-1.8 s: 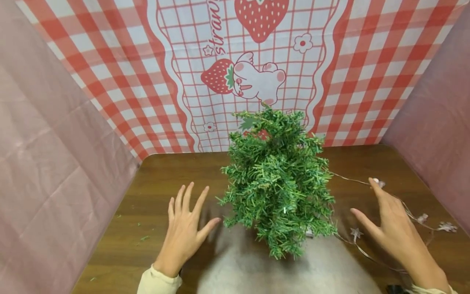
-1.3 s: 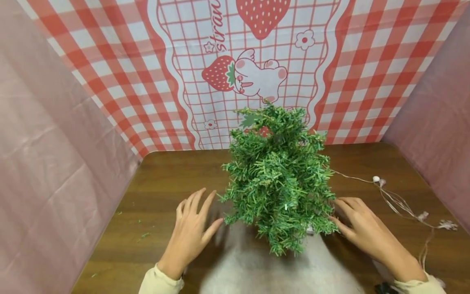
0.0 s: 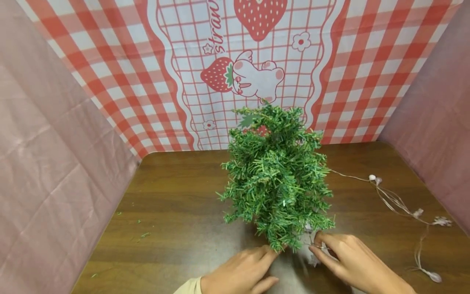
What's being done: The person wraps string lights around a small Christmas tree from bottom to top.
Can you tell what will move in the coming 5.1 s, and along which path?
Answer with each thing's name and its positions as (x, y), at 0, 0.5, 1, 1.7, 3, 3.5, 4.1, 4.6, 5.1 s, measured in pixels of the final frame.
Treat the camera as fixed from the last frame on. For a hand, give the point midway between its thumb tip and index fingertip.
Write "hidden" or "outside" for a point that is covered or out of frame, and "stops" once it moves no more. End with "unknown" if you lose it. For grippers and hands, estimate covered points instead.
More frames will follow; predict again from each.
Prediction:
clear string lights with battery box: (389, 198) (389, 200) (391, 201) (318, 241) (319, 201) (320, 202) (326, 207) (321, 206) (341, 195)
small green artificial Christmas tree: (277, 177) (277, 177) (283, 169) (283, 161) stops
left hand: (285, 263) (283, 252) (276, 228) (280, 222) (268, 214) (280, 212) (284, 218) (304, 207) (301, 205)
right hand: (317, 249) (306, 260) (317, 239) (313, 245) (339, 195) (335, 201) (326, 186) (323, 185) (358, 168)

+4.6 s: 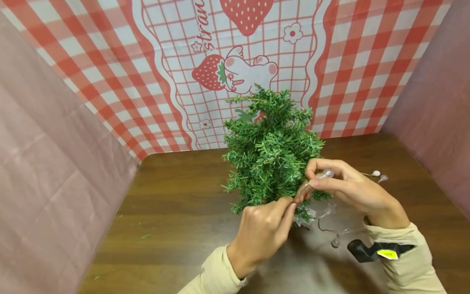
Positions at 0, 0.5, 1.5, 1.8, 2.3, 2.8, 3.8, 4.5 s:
clear string lights with battery box: (314, 204) (335, 191) (343, 180) (339, 180) (334, 167) stops
left hand: (298, 205) (296, 203) (287, 206) (287, 206) (290, 206) (290, 207) (280, 207) (204, 150)
right hand: (318, 182) (353, 163) (367, 174) (358, 169) (343, 160) (333, 148) (333, 137) (320, 115)

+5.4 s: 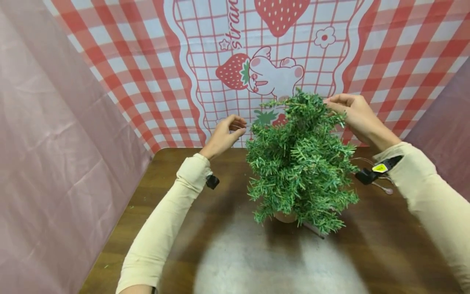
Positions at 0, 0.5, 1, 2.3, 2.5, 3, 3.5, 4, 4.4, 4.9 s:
clear string lights with battery box: (363, 163) (366, 176) (368, 168) (222, 150) (217, 153) (223, 171) (218, 173) (214, 178) (215, 178) (216, 186)
left hand: (250, 126) (268, 110) (282, 101) (221, 91) (216, 97) (221, 127) (203, 143) (205, 153) (211, 158) (222, 163)
right hand: (326, 104) (314, 94) (291, 93) (328, 111) (336, 123) (337, 143) (349, 159) (365, 184) (339, 201) (248, 207)

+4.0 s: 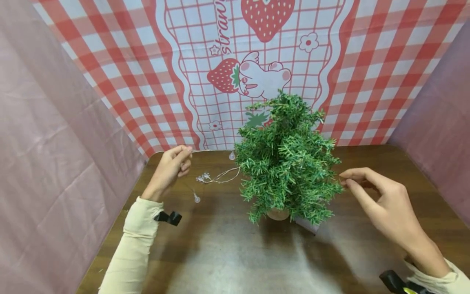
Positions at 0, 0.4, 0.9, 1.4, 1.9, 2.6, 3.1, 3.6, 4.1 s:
clear string lights with battery box: (206, 177) (206, 177) (207, 184) (212, 188) (222, 191) (222, 197) (228, 205) (240, 195) (242, 174)
left hand: (196, 153) (202, 158) (212, 162) (220, 168) (227, 168) (202, 158) (225, 172) (232, 163) (224, 125)
right hand: (346, 178) (320, 193) (237, 202) (221, 204) (217, 213) (239, 219) (250, 224) (273, 216) (276, 215)

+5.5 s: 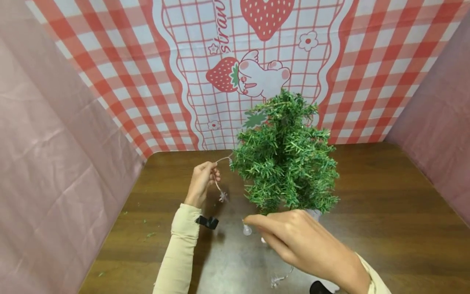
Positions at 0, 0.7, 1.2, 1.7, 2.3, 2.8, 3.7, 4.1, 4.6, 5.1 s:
clear string lights with battery box: (223, 196) (239, 211) (241, 192) (269, 234) (301, 215) (295, 228) (248, 214) (214, 210) (245, 213) (262, 206)
small green artificial Christmas tree: (285, 158) (285, 158) (286, 158) (284, 158) (278, 157) (273, 155) stops
left hand: (223, 167) (246, 148) (261, 125) (251, 142) (228, 158) (228, 167) (208, 165) (198, 159) (209, 167) (216, 170)
right hand: (255, 227) (264, 227) (273, 224) (276, 226) (319, 211) (308, 229) (279, 237) (269, 228) (295, 225) (340, 210)

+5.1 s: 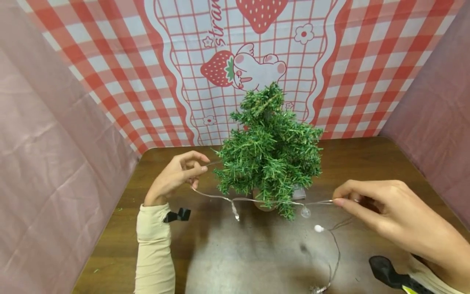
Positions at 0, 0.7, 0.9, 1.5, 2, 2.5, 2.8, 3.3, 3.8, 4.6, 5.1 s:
clear string lights with battery box: (261, 202) (311, 179) (315, 172) (316, 167) (326, 171) (327, 168) (329, 159) (332, 151) (333, 146) (329, 135) (317, 120)
left hand: (213, 166) (230, 175) (228, 168) (233, 172) (237, 179) (241, 181) (243, 182) (245, 183) (221, 159) (222, 133) (235, 108)
right hand: (339, 204) (382, 160) (382, 148) (401, 130) (414, 127) (417, 108) (426, 89) (430, 66) (423, 45) (368, 41) (323, 48)

